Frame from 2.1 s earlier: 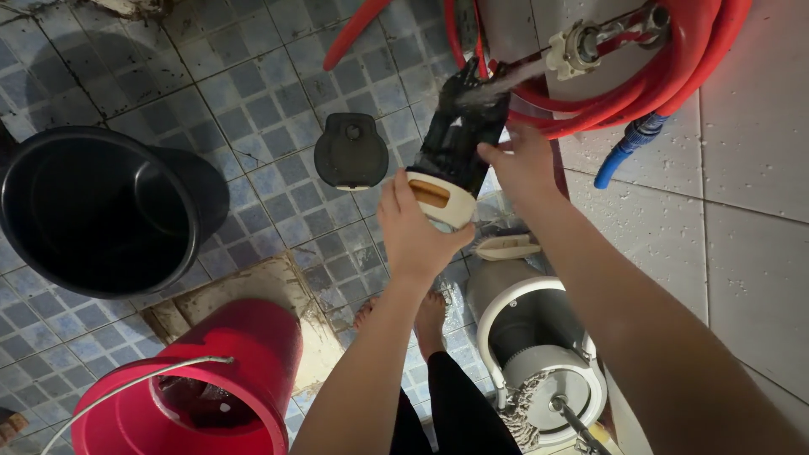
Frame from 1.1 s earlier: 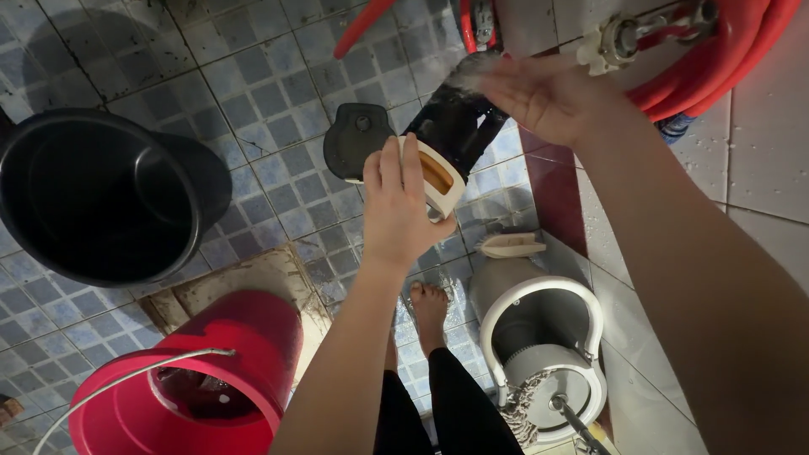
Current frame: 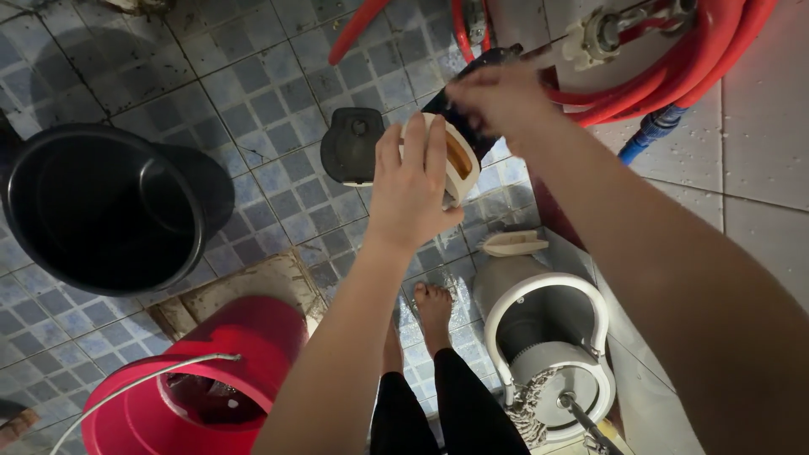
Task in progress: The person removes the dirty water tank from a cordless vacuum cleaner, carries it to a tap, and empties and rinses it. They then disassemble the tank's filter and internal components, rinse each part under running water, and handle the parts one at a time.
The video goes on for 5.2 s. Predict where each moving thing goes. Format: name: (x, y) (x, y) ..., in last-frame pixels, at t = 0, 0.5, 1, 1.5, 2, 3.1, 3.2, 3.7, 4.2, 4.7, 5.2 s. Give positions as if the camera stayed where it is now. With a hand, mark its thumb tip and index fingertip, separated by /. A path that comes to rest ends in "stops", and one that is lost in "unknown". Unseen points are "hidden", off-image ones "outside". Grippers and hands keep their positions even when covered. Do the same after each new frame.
black tank insert with cream cap: (460, 121) (467, 107) (492, 69) (501, 64) (498, 65) (461, 64) (460, 63) (478, 63) (465, 67) (491, 151) (493, 111)
small black rectangular filter: hidden hidden hidden hidden hidden hidden hidden hidden hidden (476, 154) (483, 105)
left hand: (452, 205)/(436, 119) (480, 180)/(412, 116) (485, 158)/(437, 92) (464, 61)/(421, 62) (469, 78)/(465, 63) (464, 95)/(435, 87) (454, 90)/(427, 86) (449, 87)/(440, 78) (475, 75)/(432, 73) (513, 33)/(504, 31) (489, 146)/(467, 80)
right hand: (450, 84)/(455, 87) (516, 72)/(519, 73) (481, 124)/(476, 116) (482, 124)/(491, 102) (476, 131)/(499, 102) (440, 143)/(487, 93) (447, 136)/(484, 88) (487, 115)/(497, 79) (499, 99)/(485, 108) (508, 122)/(468, 138) (522, 114)/(452, 109)

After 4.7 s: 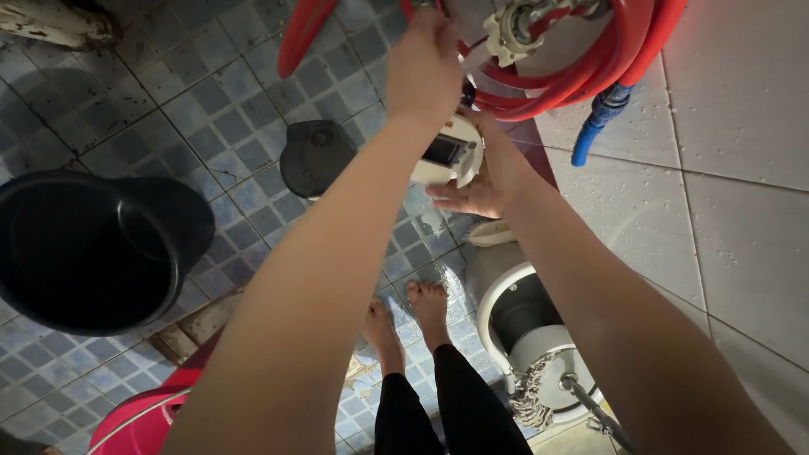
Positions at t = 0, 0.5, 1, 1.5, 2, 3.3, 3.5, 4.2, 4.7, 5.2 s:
black tank insert with cream cap: (458, 145) (451, 105) (463, 117) (471, 112) (469, 136) (479, 147) (478, 149) (475, 154) stops
small black rectangular filter: (442, 150) (439, 101) (450, 117) (456, 115) (432, 67) (459, 44) (456, 35) (442, 59) (442, 59) (455, 74)
left hand: (457, 24)/(449, 23) (451, 142)/(420, 77) (442, 153)/(424, 102) (443, 151)/(431, 80) (403, 68)/(435, 59) (454, 32)/outside (449, 31)/(448, 5) (444, 76)/(422, 13) (444, 94)/(437, 38) (445, 60)/(450, 49)
right hand: (469, 114)/(433, 135) (480, 106)/(410, 109) (483, 114)/(420, 111) (493, 116)/(424, 112) (512, 140)/(452, 129) (516, 159)/(457, 143) (517, 161)/(457, 144) (513, 166)/(455, 151) stops

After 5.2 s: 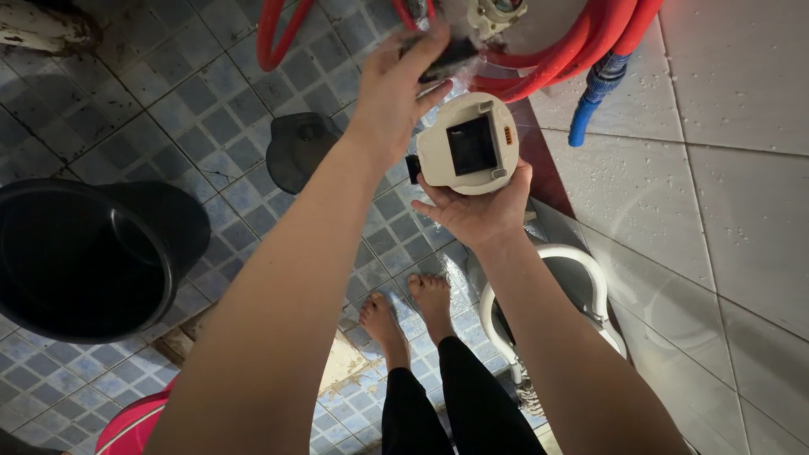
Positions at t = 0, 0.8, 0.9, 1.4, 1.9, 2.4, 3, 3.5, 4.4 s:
black tank insert with cream cap: (469, 144) (468, 146) (467, 146) (466, 149) (465, 152) (467, 145) (451, 100) (430, 54) (418, 63)
small black rectangular filter: (442, 56) (424, 64) (425, 62) (441, 69) (439, 55) (447, 40) (352, 107) (355, 164) (367, 171)
left hand: (430, 41)/(436, 30) (382, 32)/(423, 63) (381, 32)/(423, 61) (450, 94)/(437, 37) (441, 100)/(426, 9) (442, 76)/outside (373, 128)/(316, 67) (374, 181)/(327, 133) (396, 151)/(337, 114)
right hand: (508, 153)/(447, 141) (508, 157)/(447, 147) (506, 157)/(445, 148) (504, 159)/(444, 146) (504, 161)/(444, 150) (505, 156)/(446, 143) (493, 104)/(425, 107) (481, 29)/(409, 65) (448, 48)/(428, 65)

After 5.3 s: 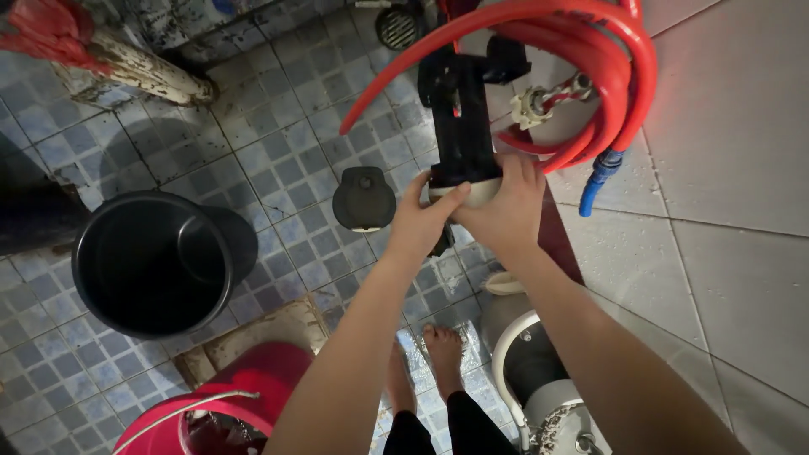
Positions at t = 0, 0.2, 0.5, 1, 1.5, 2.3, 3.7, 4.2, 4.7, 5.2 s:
black tank insert with cream cap: (463, 133) (473, 144) (477, 172) (481, 193) (483, 211) (486, 204) (472, 196) (474, 205) (469, 162) (456, 164)
small black rectangular filter: (441, 241) (450, 253) (450, 271) hidden hidden hidden hidden hidden (402, 270) (400, 271)
left hand: (464, 189)/(433, 173) (474, 204)/(442, 186) (476, 226)/(442, 206) (455, 211)/(452, 189) (475, 153)/(484, 133) (479, 132)/(477, 125) (448, 171)/(474, 136) (462, 179)/(491, 140) (430, 206)/(411, 207) (484, 262)/(425, 207)
right hand: (450, 200)/(491, 155) (465, 212)/(507, 173) (479, 236)/(516, 205) (484, 254)/(513, 227) (479, 266)/(509, 233) (473, 260)/(507, 230) (468, 253)/(499, 227) (461, 255)/(494, 227) (480, 227)/(486, 204) (458, 227)/(484, 201)

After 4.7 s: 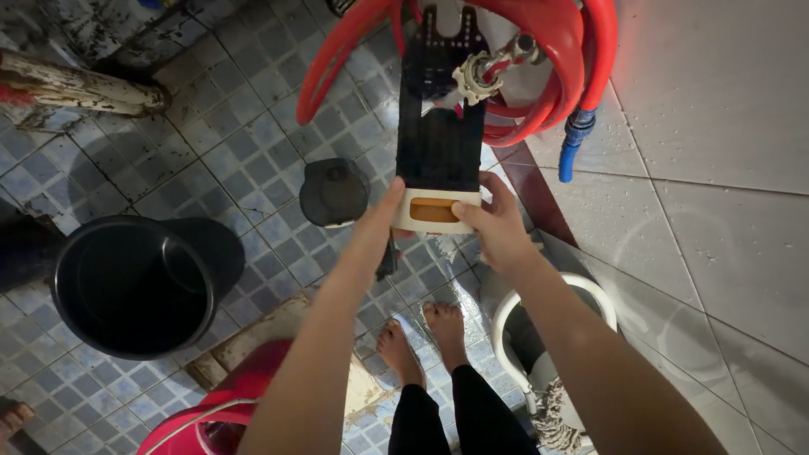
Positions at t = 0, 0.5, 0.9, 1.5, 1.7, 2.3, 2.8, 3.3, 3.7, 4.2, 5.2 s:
black tank insert with cream cap: (440, 136) (423, 143) (423, 168) (416, 175) (421, 173) (396, 179) (398, 180) (390, 173) (408, 169) (434, 155) (415, 134)
small black rectangular filter: (386, 259) (383, 261) (380, 262) (388, 273) (392, 273) (355, 286) (368, 276) (344, 265) (339, 245) (341, 190) (317, 142)
left hand: (404, 190)/(388, 191) (463, 244)/(397, 194) (395, 210)/(396, 212) (392, 218)/(403, 226) (399, 220)/(405, 225) (334, 213)/(381, 234) (321, 214)/(377, 227) (339, 202)/(312, 188) (372, 184)/(336, 168) (409, 145)/(386, 124) (401, 111)/(345, 72)
right hand: (458, 206)/(464, 179) (435, 209)/(461, 176) (452, 207)/(442, 198) (427, 148)/(432, 111) (454, 115)/(460, 107) (471, 97)/(460, 79) (467, 116)/(467, 98) (484, 121)/(487, 102) (507, 129)/(518, 107) (541, 159)/(563, 147) (522, 160)/(546, 145)

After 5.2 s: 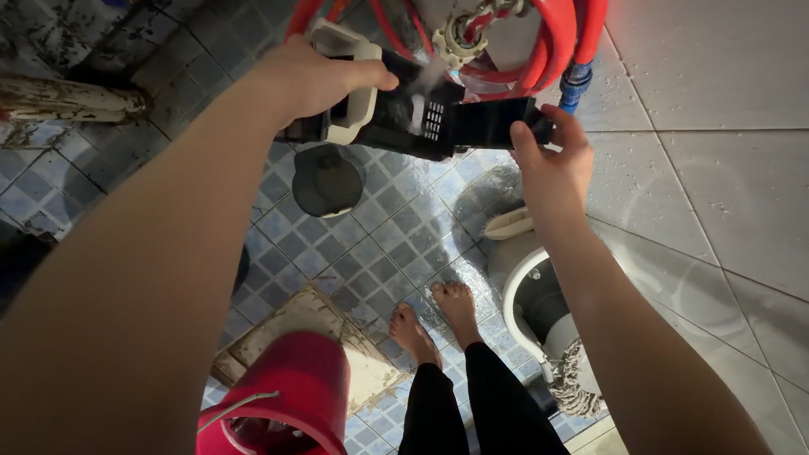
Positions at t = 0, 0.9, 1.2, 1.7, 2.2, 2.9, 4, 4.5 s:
black tank insert with cream cap: (404, 111) (313, 112) (306, 109) (323, 109) (344, 107) (377, 147) (425, 141) (436, 137)
small black rectangular filter: (303, 130) (220, 182) (219, 186) (231, 183) (252, 181) hidden (432, 248) hidden
left hand: (386, 87)/(324, 53) (285, 119)/(161, 68) (279, 121)/(146, 70) (288, 116)/(175, 85) (310, 115)/(195, 79) (393, 201)/(273, 162) (393, 204)/(379, 198) (459, 217)/(419, 186)
right hand: (518, 127)/(543, 109) (435, 95)/(437, 91) (435, 58)/(440, 76) (456, 55)/(451, 65) (474, 57)/(469, 58) (476, 140)/(476, 135) (417, 183)/(462, 148) (476, 154)/(452, 149)

